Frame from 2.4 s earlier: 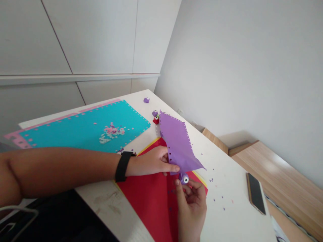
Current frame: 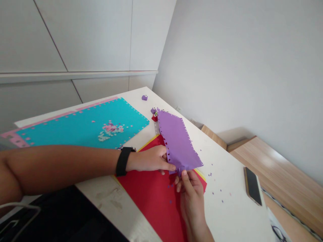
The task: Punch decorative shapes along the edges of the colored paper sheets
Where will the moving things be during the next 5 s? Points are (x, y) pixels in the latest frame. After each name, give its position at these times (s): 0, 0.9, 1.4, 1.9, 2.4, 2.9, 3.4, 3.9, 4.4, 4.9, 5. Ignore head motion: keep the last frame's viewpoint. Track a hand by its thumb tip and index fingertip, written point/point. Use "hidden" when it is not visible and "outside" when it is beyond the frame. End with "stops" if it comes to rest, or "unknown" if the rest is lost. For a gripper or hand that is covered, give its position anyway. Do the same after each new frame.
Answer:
purple paper sheet: (178, 142) (182, 148) (186, 173) (186, 178) (186, 166) stops
purple craft punch: (182, 171) (230, 166) (199, 131) (204, 141) (173, 133) hidden hidden hidden hidden hidden hidden
bunch of colorful craft punches: (154, 116) (154, 116) (154, 116) (154, 116) (154, 116) (159, 112) (161, 110) (156, 110) (156, 111) (158, 110) (159, 110)
left hand: (180, 170)/(180, 168) (181, 169)/(182, 173) (162, 194)/(159, 194) (165, 194)/(161, 196) (147, 143)/(143, 140) (155, 122)/(166, 107) (158, 122)/(169, 113) (155, 124)/(164, 116) (155, 124)/(163, 117) (156, 124)/(162, 117) (157, 124)/(163, 117)
right hand: (184, 171)/(180, 175) (227, 165)/(229, 164) (195, 131)/(198, 131) (201, 141)/(203, 141) (168, 135)/(172, 130) (155, 129)/(168, 115) (159, 124)/(166, 113) (156, 125)/(162, 118) (158, 126)/(162, 119) (159, 125)/(162, 118) (160, 124)/(163, 118)

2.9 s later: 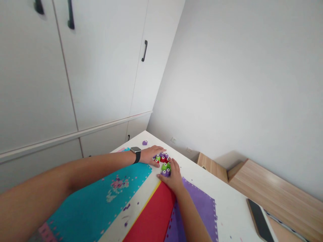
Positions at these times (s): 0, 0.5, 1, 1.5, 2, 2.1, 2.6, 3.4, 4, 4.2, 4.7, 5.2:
purple paper sheet: (196, 214) (196, 214) (196, 214) (196, 214) (196, 214) (196, 214) (196, 214) (196, 214) (196, 214) (196, 214) (182, 228) (180, 239)
bunch of colorful craft punches: (164, 163) (164, 161) (161, 163) (161, 164) (162, 162) (163, 162) (169, 162) (166, 163) (171, 163) (171, 164) (174, 167) (183, 170)
left hand: (159, 168)/(167, 151) (161, 168)/(169, 156) (159, 170)/(166, 160) (159, 171)/(165, 161) (160, 171)/(164, 162) (161, 170)/(165, 161) (167, 170)/(171, 160) (163, 170)/(168, 159) (165, 170)/(173, 153) (165, 171)/(173, 155) (169, 176)/(178, 159) (181, 178)/(188, 163)
right hand: (159, 176)/(169, 158) (162, 169)/(167, 156) (160, 171)/(164, 163) (162, 172)/(164, 164) (162, 170)/(164, 163) (163, 169)/(165, 162) (171, 166)/(171, 163) (166, 171)/(169, 159) (176, 165)/(180, 155) (181, 194)/(189, 171) (175, 213)/(185, 190) (186, 169)/(188, 164)

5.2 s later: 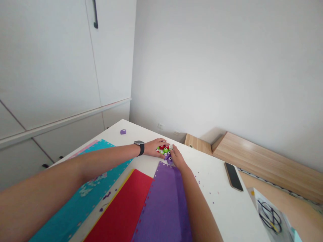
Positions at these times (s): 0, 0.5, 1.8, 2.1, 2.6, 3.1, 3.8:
bunch of colorful craft punches: (165, 151) (181, 153) (216, 207) stops
left hand: (164, 158)/(170, 145) (182, 161)/(186, 149) (202, 184)/(201, 167) (156, 185)/(156, 170) (151, 210)/(155, 183) (154, 205)/(154, 180) unknown
right hand: (169, 150)/(171, 145) (181, 151)/(183, 147) (250, 217)/(245, 208) (227, 234)/(231, 226) (227, 231)/(230, 226) (225, 233)/(232, 223) (226, 207)/(227, 201)

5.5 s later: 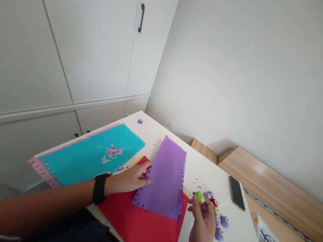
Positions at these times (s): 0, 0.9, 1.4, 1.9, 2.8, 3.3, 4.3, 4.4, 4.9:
purple paper sheet: (165, 176) (168, 168) (167, 173) (167, 172) (163, 165) (162, 165) (159, 166) stops
green craft punch: (200, 197) (172, 208) (156, 201) (158, 200) (158, 197) (159, 196) (156, 197) (157, 197) (153, 198)
left hand: (154, 183)/(156, 173) (161, 180)/(161, 177) (159, 188)/(161, 186) (159, 187)/(161, 185) (159, 185)/(158, 183) (158, 186)/(157, 184) (156, 190)/(157, 186) (156, 189)/(157, 186) unknown
right hand: (194, 197)/(198, 195) (165, 209)/(177, 201) (159, 206)/(160, 200) (160, 206)/(163, 199) (157, 203)/(162, 196) (158, 203)/(163, 196) (157, 202)/(160, 195) (157, 203)/(161, 195) (154, 204)/(157, 197)

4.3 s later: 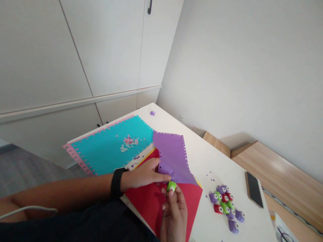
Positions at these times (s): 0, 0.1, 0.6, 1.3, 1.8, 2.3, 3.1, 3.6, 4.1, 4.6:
right hand: (172, 191)/(175, 185) (172, 191)/(176, 185) (170, 192)/(172, 186) (170, 192)/(169, 187) (173, 191)/(171, 188) (170, 192)/(172, 188) (168, 188)/(167, 186) stops

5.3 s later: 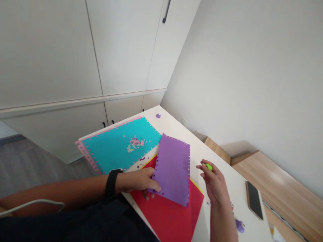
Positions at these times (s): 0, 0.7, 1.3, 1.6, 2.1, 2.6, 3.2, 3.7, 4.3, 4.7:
purple paper sheet: (172, 168) (166, 182) (171, 179) (175, 177) (178, 178) (179, 176) (181, 174) (183, 173) (178, 169) (178, 169)
green craft punch: (208, 167) (170, 134) stops
purple craft punch: (215, 204) (215, 204) (215, 204) (215, 204) (215, 203) (191, 203) (166, 201) (170, 203) (172, 202) (173, 200)
left hand: (162, 191)/(159, 192) (146, 206)/(149, 206) (159, 190)/(156, 191) (162, 186)/(159, 186) (166, 186)/(165, 179) unknown
right hand: (202, 163)/(201, 161) (168, 131)/(170, 130) (190, 149)/(190, 147) (219, 196)/(217, 199) (217, 205)/(217, 198) (189, 205)/(187, 198) (162, 202)/(168, 199) (166, 202)/(174, 202) (168, 202)/(178, 202) (170, 202)/(173, 200)

